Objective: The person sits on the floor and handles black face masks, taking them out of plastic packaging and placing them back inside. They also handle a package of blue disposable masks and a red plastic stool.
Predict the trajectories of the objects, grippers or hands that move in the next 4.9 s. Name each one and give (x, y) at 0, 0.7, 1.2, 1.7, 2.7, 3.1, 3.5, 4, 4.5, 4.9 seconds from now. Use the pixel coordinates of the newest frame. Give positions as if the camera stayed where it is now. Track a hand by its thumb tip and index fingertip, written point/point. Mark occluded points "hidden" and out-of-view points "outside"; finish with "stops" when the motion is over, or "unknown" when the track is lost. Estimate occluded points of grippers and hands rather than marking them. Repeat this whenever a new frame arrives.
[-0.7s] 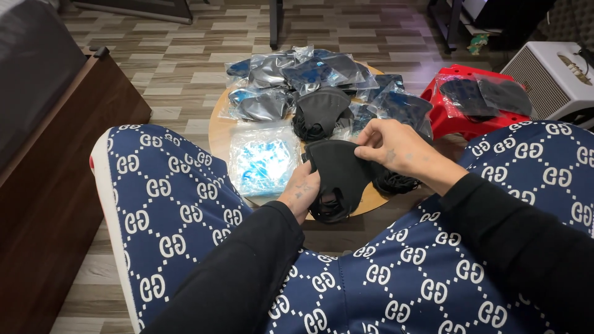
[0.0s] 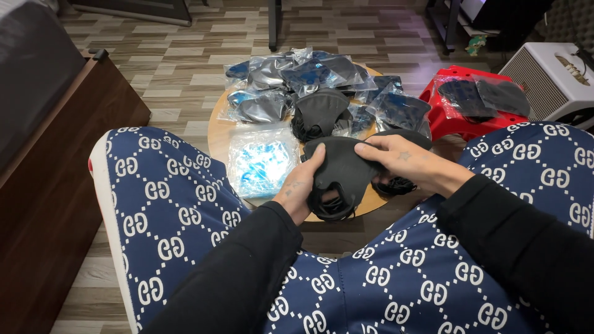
small bunch of black face masks: (340, 171) (341, 170) (327, 172) (328, 172) (322, 175) (334, 172) (339, 172) (340, 164) (363, 135) (361, 162)
single black face mask: (408, 143) (408, 143) (408, 143) (387, 158) (336, 189) (336, 190) hidden hidden hidden hidden
left hand: (326, 141)/(334, 153) (319, 137)/(335, 141) (309, 157)/(304, 165) (313, 158)/(306, 166) (318, 151)/(309, 153) (333, 145)/(324, 151) (329, 145)/(326, 156) (306, 129)/(324, 123) (354, 175)/(350, 158) (350, 148)/(335, 143)
right hand: (355, 147)/(354, 160) (353, 143)/(350, 158) (391, 139)/(398, 137) (408, 146)/(419, 126) (353, 150)/(352, 154) (356, 154)/(363, 153) (343, 149)/(349, 153) (349, 139)/(349, 162) (376, 111)/(375, 122) (359, 136)/(361, 142)

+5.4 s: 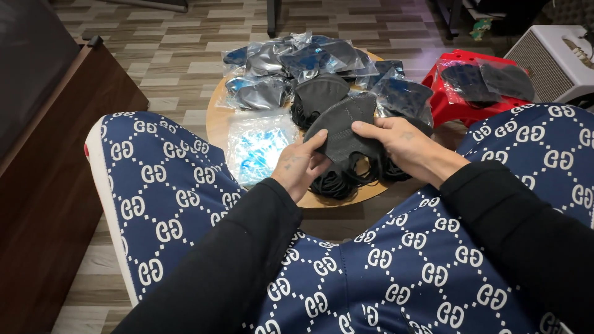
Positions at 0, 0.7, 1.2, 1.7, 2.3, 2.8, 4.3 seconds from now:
small bunch of black face masks: (348, 135) (354, 138) (354, 140) (353, 139) (380, 80) (374, 79) (348, 127)
clear plastic bag: (261, 147) (261, 147) (275, 144) (280, 145) (336, 127) (335, 132) (365, 125)
left hand: (328, 131)/(325, 135) (305, 159)/(281, 152) (262, 143)/(237, 141) (268, 133)/(256, 126) (321, 124)/(311, 120) (335, 130)/(320, 119) (338, 124)/(325, 113)
right hand: (346, 125)/(347, 132) (360, 131)/(361, 133) (360, 133)/(360, 135) (356, 133)/(356, 136) (390, 72)/(378, 68) (383, 74)/(369, 72) (361, 131)/(357, 132)

